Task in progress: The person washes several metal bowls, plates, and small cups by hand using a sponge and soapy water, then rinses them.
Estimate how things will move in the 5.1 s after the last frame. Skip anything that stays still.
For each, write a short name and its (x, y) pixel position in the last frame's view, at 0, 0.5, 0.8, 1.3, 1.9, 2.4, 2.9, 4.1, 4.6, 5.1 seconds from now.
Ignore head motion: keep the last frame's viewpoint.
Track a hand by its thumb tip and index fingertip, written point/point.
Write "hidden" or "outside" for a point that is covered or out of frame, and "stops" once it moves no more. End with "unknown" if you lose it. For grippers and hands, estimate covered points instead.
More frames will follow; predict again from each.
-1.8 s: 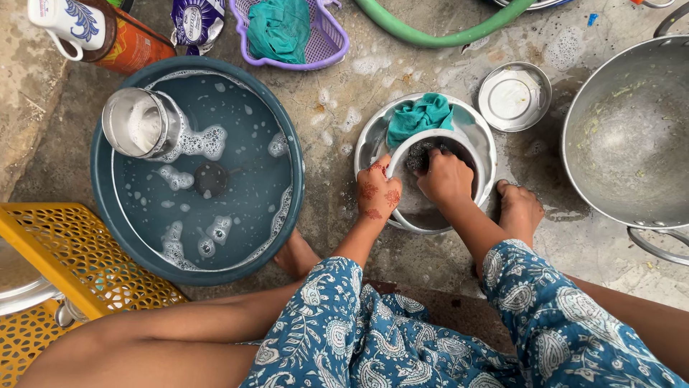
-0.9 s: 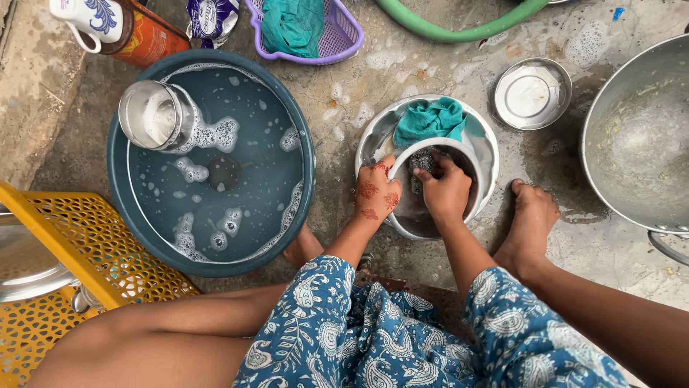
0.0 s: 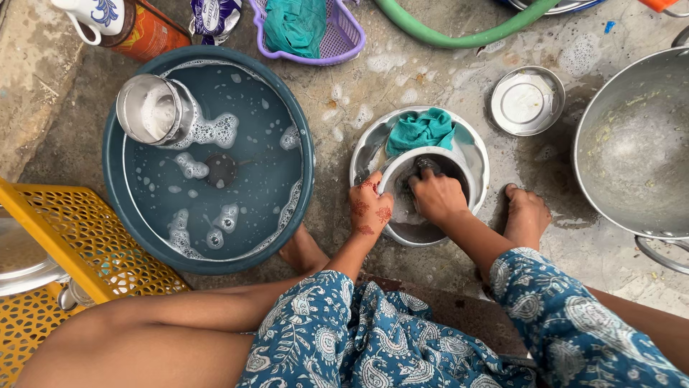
deep aluminium pot: (426, 195) (435, 177) (432, 182) (427, 181) (433, 177) (431, 182) (427, 184) (435, 186) (433, 183) (425, 122)
steel wool scrubber: (423, 170) (419, 149) (421, 160) (420, 154) (419, 145) (408, 188) (423, 151) (429, 156) (409, 180) (442, 138)
left hand: (385, 193)/(383, 186) (393, 173)/(392, 168) (392, 174)/(393, 164) (387, 174)/(389, 166) (390, 170)/(391, 158) (386, 173)/(388, 168) (385, 176)/(384, 170) (392, 178)/(393, 170) (389, 176)/(391, 168) (376, 126)/(369, 124)
right hand: (421, 196)/(416, 182) (404, 175)/(412, 168) (414, 179)/(432, 177) (403, 207)/(410, 204) (414, 173)/(417, 162) (408, 213)/(394, 195) (403, 170)/(414, 159) (421, 180)/(433, 175) (415, 190)/(411, 182) (471, 130)/(468, 119)

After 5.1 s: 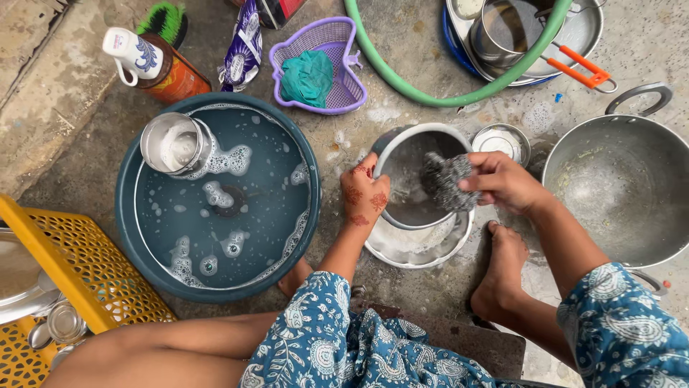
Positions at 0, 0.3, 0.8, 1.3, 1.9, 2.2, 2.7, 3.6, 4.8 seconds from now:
deep aluminium pot: (422, 176) (403, 95) outside (369, 82) (366, 142) (363, 155) (357, 173) (360, 183) (368, 186)
steel wool scrubber: (450, 181) (493, 191) (438, 211) (430, 260) (419, 327) stops
teal dishcloth: (419, 173) (419, 173) (419, 173) (407, 214) (412, 225) (440, 235) (426, 247) (421, 204) (451, 181)
left hand: (380, 177)/(374, 175) (358, 110)/(352, 112) (406, 25)/(405, 41) (313, 95)/(307, 96) (327, 162)/(322, 164) (328, 176)/(323, 180) (322, 194)/(318, 196) (326, 201)/(321, 203) (328, 205)/(323, 210)
right hand: (461, 184)/(458, 175) (497, 176)/(490, 172) (448, 195)/(446, 179) (408, 234)/(409, 205) (412, 231)/(410, 222) (426, 195)/(440, 220) (400, 280)/(408, 230) (409, 218)/(423, 194) (464, 148)/(446, 135)

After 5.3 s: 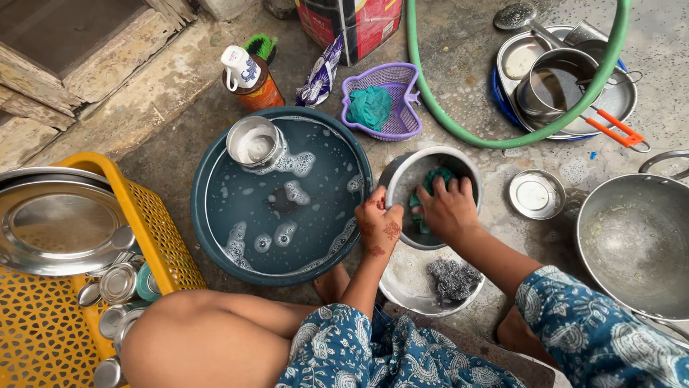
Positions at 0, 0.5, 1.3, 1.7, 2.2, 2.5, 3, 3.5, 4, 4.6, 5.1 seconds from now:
deep aluminium pot: (428, 197) (456, 194) (433, 198) (440, 197) (428, 209) (434, 193) (443, 199) (428, 184) (453, 172) (448, 180) (442, 191)
teal dishcloth: (433, 194) hidden hidden hidden hidden hidden (414, 233) (416, 188) hidden hidden hidden
left hand: (393, 204)/(386, 206) (434, 202)/(415, 218) (414, 187)/(406, 189) (422, 190)/(411, 194) (412, 179)/(416, 168) (423, 189)/(409, 187) (418, 181)/(412, 179) (395, 166)/(393, 159) (420, 163)/(408, 170) (422, 165)/(419, 162) (442, 191)/(417, 195)
right hand: (431, 205)/(431, 195) (447, 179)/(435, 180) (386, 222)/(400, 197) (425, 184)/(420, 192) (421, 204)/(411, 182) (417, 170)/(426, 163) (409, 219)/(401, 211) (384, 214)/(387, 180) (432, 149)/(416, 158) (432, 192)/(434, 163) (420, 185)/(414, 175)

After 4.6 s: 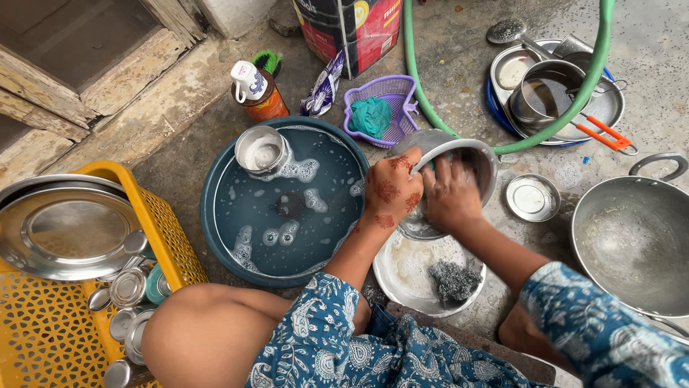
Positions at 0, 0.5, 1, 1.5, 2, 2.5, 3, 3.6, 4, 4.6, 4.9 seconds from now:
deep aluminium pot: (444, 183) (438, 194) (431, 199) (432, 198) (428, 213) (428, 216) (436, 207) (440, 203) (430, 201) (429, 240) (424, 252)
teal dishcloth: hidden hidden hidden hidden hidden (405, 242) (413, 217) (418, 197) (431, 201) (454, 208) (458, 203)
left hand: (419, 169)/(416, 166) (438, 194)/(414, 198) (409, 183)/(410, 178) (412, 181)/(398, 193) (404, 199)/(404, 196) (392, 208)/(388, 209) (400, 199)/(394, 200) (406, 190)/(404, 190) (409, 187)/(403, 187) (402, 200)/(406, 191) (392, 208)/(396, 215)
right hand: (429, 197)/(431, 169) (417, 191)/(411, 181) (424, 200)/(414, 186) (401, 185)/(395, 185) (414, 226)/(413, 198) (406, 232)/(408, 219) (413, 217)/(418, 204) (415, 193)/(427, 196) (390, 219)/(387, 202) (454, 242)/(449, 214) (476, 192)/(448, 201)

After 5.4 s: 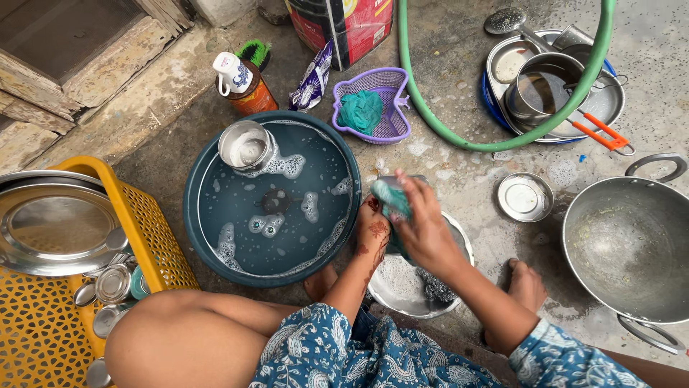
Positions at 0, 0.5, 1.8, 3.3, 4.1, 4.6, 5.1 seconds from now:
deep aluminium pot: (401, 210) (424, 197) (384, 183) (281, 139) stops
teal dishcloth: (393, 205) (442, 157) (398, 182) (417, 252) (417, 252) (417, 252) (414, 240)
small steel plate: (524, 197) (524, 197) (524, 197) (524, 197) (471, 160) (378, 200) (384, 220)
left hand: (389, 195)/(392, 203) (400, 206)/(389, 221) (353, 186)/(367, 180) (449, 221)/(440, 198) (429, 197)/(430, 191) (346, 195)/(374, 192) (352, 214)/(377, 216)
right hand: (394, 217)/(400, 173) (441, 131)/(427, 135) (389, 193)/(386, 172) (476, 207)/(478, 204) (476, 172)/(472, 177) (412, 228)/(399, 227) (384, 269)/(397, 234)

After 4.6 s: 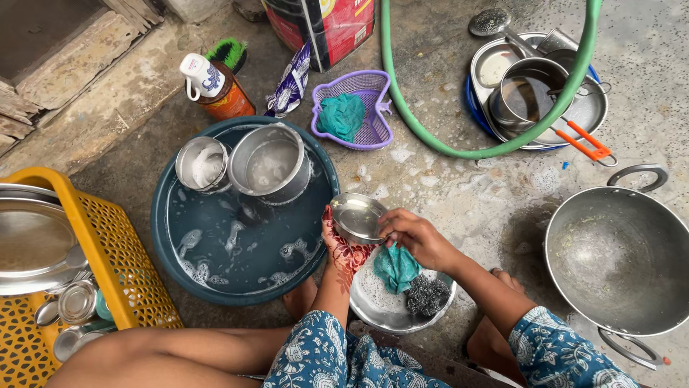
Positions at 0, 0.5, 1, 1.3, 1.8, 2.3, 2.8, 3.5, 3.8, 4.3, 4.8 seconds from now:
teal dishcloth: (396, 267) (400, 248) (403, 237) (390, 220) (386, 252) (374, 240) (384, 243) (456, 186) (474, 196) (490, 193) (502, 191)
small steel plate: (360, 218) (366, 238) (365, 246) (377, 239) (388, 234) (378, 225) (388, 228) (450, 184) (471, 197) (486, 172) (487, 163)
left hand: (329, 205)/(358, 200) (336, 223)/(362, 223) (342, 232)/(365, 232) (354, 229)/(377, 226) (352, 226)/(384, 214) (341, 224)/(374, 197) (348, 215)/(386, 194) (401, 175)/(435, 170) (424, 182)/(459, 180) (447, 152)/(477, 159) (468, 140)/(465, 154)
right hand: (396, 241)/(383, 240) (370, 277)/(382, 240) (398, 248)/(397, 228) (399, 216)/(398, 206) (402, 264)/(387, 269) (378, 265)/(369, 254) (392, 262)/(379, 252) (427, 213)/(440, 171) (447, 203)/(455, 197) (511, 148)/(510, 179) (516, 156)/(507, 164)

